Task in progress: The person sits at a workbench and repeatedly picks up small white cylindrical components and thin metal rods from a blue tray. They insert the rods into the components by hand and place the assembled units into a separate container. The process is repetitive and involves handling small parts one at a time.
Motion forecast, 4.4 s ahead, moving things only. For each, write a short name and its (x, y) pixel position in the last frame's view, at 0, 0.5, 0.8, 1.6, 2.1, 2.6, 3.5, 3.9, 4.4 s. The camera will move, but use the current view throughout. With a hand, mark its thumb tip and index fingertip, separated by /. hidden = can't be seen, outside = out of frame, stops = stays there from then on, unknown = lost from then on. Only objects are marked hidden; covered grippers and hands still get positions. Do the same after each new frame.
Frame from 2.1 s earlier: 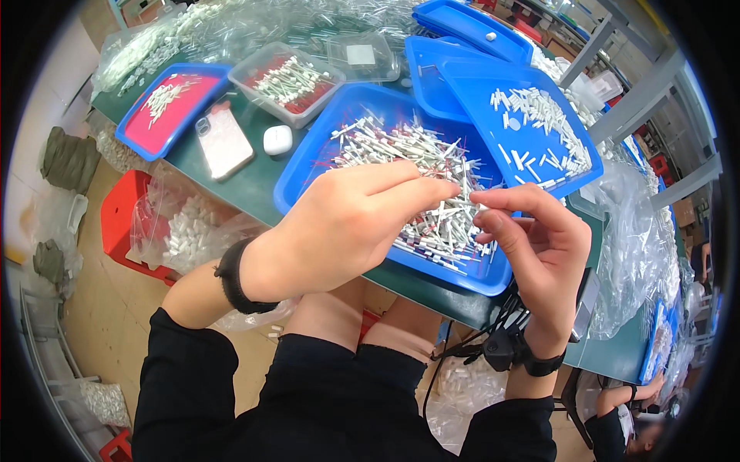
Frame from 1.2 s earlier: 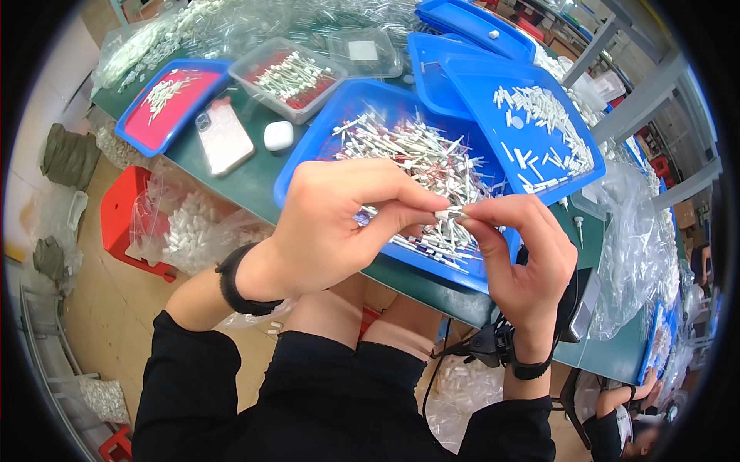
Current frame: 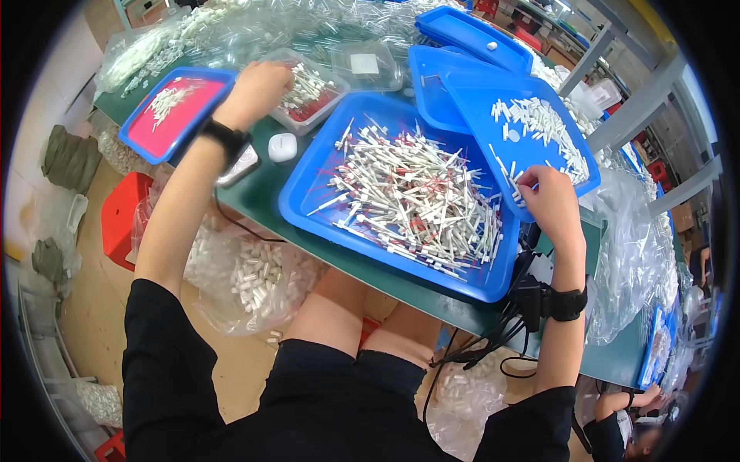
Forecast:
thin rod with white tab and red wires: hidden hidden (295, 72) (425, 187) (454, 202) (447, 221) hidden hidden hidden
small white cylindrical sleeve: hidden (543, 164) (556, 167) (492, 232) (487, 217) (463, 227) hidden hidden hidden
left hand: (283, 87)/(285, 86) (292, 99)/(298, 94) (295, 70)/(296, 65) (442, 208)/(431, 178) (446, 225)/(457, 192) (429, 220)/(452, 208) (379, 145)/(380, 133) (286, 97)/(289, 90) (294, 69)/(297, 64)
right hand: (526, 188)/(525, 185) (544, 171)/(549, 165) (562, 173)/(565, 162) (490, 242)/(482, 224) (485, 228)/(484, 217) (467, 231)/(474, 222) (495, 194)/(506, 161) (518, 188)/(521, 183) (533, 165)/(537, 171)

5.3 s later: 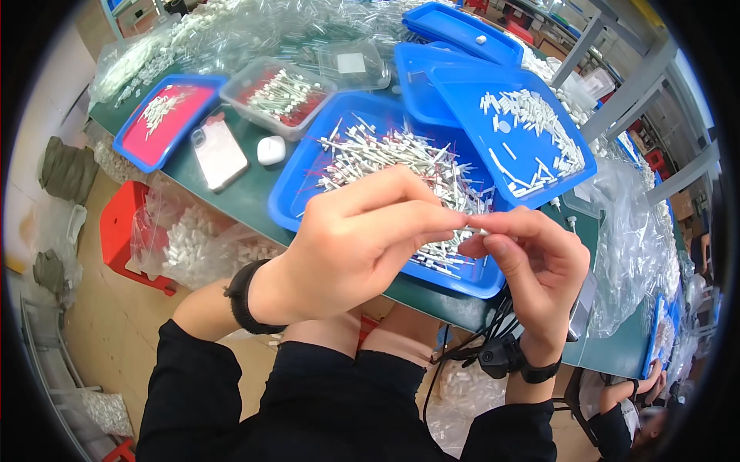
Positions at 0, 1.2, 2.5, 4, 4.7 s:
left hand: (424, 225)/(454, 215) (353, 147)/(360, 131) (398, 136)/(400, 118) (298, 106)/(302, 86) (306, 56)/(308, 42)
right hand: (478, 239)/(476, 218) (497, 174)/(515, 138) (489, 204)/(489, 182) (525, 175)/(534, 159) (495, 164)/(497, 156)

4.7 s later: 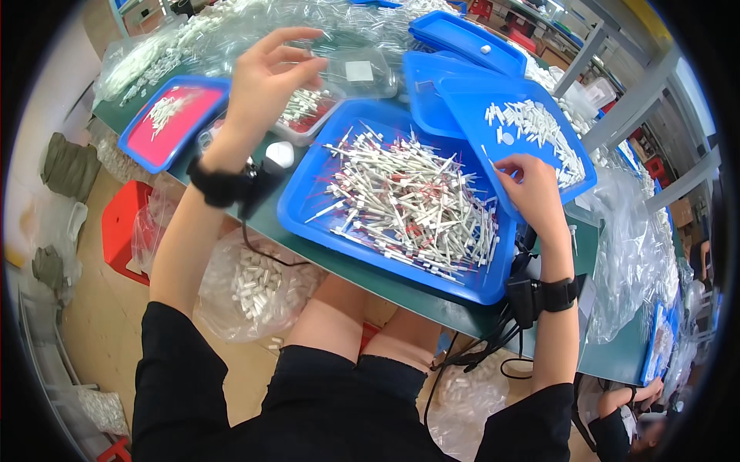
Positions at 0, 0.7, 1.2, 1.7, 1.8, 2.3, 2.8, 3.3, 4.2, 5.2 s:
thin rod with white tab and red wires: (318, 55) (402, 166) (456, 208) (448, 230) (450, 239) (424, 176) hidden hidden hidden hidden
small white cylindrical sleeve: hidden (479, 225) (485, 220) (465, 237) (466, 242) (435, 186) hidden hidden hidden hidden
thin rod with white tab and red wires: hidden hidden hidden hidden hidden hidden hidden hidden (408, 177) (430, 229)
small white cylindrical sleeve: hidden hidden hidden hidden hidden hidden hidden hidden (476, 208) (454, 236)
left hand: (321, 63)/(322, 49) (423, 186)/(408, 168) (443, 223)/(446, 195) (418, 229)/(436, 222) (416, 229)/(439, 226) (419, 209)/(424, 168) (285, 104)/(294, 96) (303, 104)/(314, 99) (397, 178)/(400, 158) (413, 225)/(429, 209)
right hand: (500, 174)/(502, 166) (481, 234)/(479, 211) (483, 231)/(485, 221) (466, 242)/(468, 231) (461, 250)/(464, 236) (435, 199)/(441, 189) (525, 154)/(536, 145) (522, 181)/(526, 176) (474, 218)/(470, 195) (462, 241)/(463, 224)

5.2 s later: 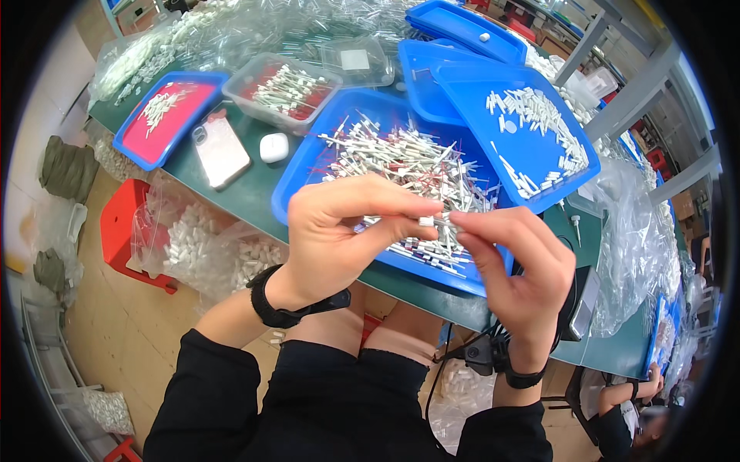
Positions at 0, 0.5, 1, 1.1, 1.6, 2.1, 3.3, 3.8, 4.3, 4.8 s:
thin rod with white tab and red wires: (429, 221) (443, 214) (441, 225) (434, 215) hidden hidden hidden hidden hidden hidden
thin rod with white tab and red wires: hidden hidden hidden hidden hidden hidden (310, 37) (420, 177) (441, 211) (423, 197)
small white cylindrical sleeve: hidden hidden hidden hidden hidden hidden (512, 158) (476, 214) (455, 215) (440, 206)
left hand: (411, 216)/(427, 199) (415, 217)/(420, 201) (411, 222)/(411, 216) (404, 215)/(405, 207) (308, 104)/(308, 95) (289, 87)/(295, 83) (286, 44)/(306, 20) (380, 159)/(399, 137) (414, 209)/(428, 197) (404, 199)/(412, 188)
right hand: (463, 233)/(464, 215) (461, 229)/(469, 220) (450, 235)/(466, 217) (450, 233)/(466, 209) (540, 165)/(553, 152) (513, 176)/(512, 172) (512, 171)/(513, 153) (473, 224)/(473, 202) (461, 218)/(467, 211) (436, 223)/(450, 199)

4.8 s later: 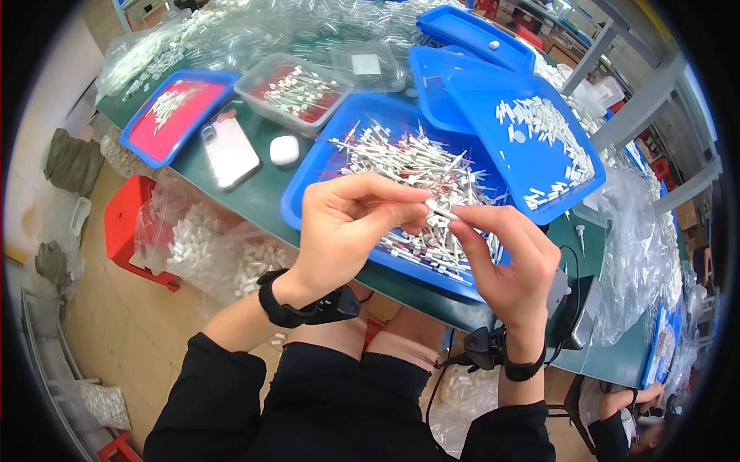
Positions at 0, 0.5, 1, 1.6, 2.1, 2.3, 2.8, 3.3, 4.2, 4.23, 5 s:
thin rod with white tab and red wires: hidden hidden (313, 58) (387, 137) (452, 217) (450, 220) (462, 237) (453, 251) hidden hidden hidden
small white cylindrical sleeve: hidden hidden (498, 156) (503, 165) (504, 245) (509, 248) (484, 240) (470, 253) hidden hidden hidden
left hand: (415, 207)/(423, 196) (316, 85)/(316, 74) (308, 58)/(310, 54) (388, 135)/(391, 120) (449, 219)/(437, 199) (445, 222)/(434, 206) (443, 236)/(460, 222) (434, 247)/(451, 240) (331, 106)/(336, 97) (322, 91)/(327, 83) (312, 53)/(307, 40)
right hand: (446, 231)/(460, 208) (524, 177)/(528, 164) (503, 162)/(506, 159) (512, 184)/(511, 169) (498, 252)/(503, 235) (509, 255)/(513, 241) (490, 248)/(495, 238) (480, 257)/(482, 247) (534, 175)/(546, 158) (533, 178)/(544, 162) (540, 154)/(544, 150)

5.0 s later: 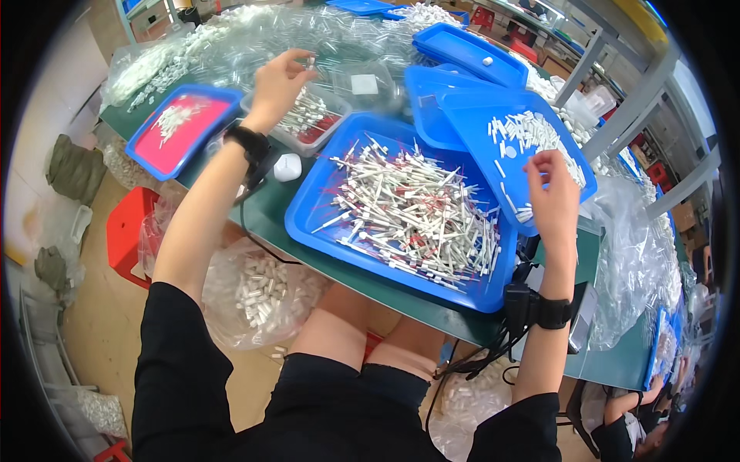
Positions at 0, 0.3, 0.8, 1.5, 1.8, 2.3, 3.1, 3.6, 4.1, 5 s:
thin rod with white tab and red wires: (311, 62) (293, 68) (394, 155) (441, 213) (446, 241) (401, 192) hidden hidden hidden hidden
small white cylindrical sleeve: (531, 161) (538, 161) (463, 214) (478, 230) (462, 247) (420, 201) hidden hidden hidden hidden
thin rod with white tab and red wires: hidden hidden hidden hidden hidden hidden hidden (307, 90) (464, 195) (475, 222)
small white cylindrical sleeve: hidden hidden hidden hidden hidden hidden (521, 164) (537, 168) (491, 217) (501, 230)
left hand: (312, 73)/(308, 60) (299, 74)/(289, 63) (412, 167)/(424, 151) (442, 228)/(444, 201) (424, 241)/(436, 228) (389, 206)/(392, 191) (316, 111)/(323, 109) (312, 96)/(310, 90) (417, 183)/(443, 171) (417, 216)/(457, 207)
right hand: (530, 166)/(534, 163) (543, 166)/(548, 159) (465, 222)/(465, 204) (478, 241)/(480, 229) (470, 250)/(474, 240) (483, 212)/(505, 167) (525, 172)/(529, 170) (539, 177)/(544, 173) (493, 231)/(492, 203) (500, 239)/(501, 219)

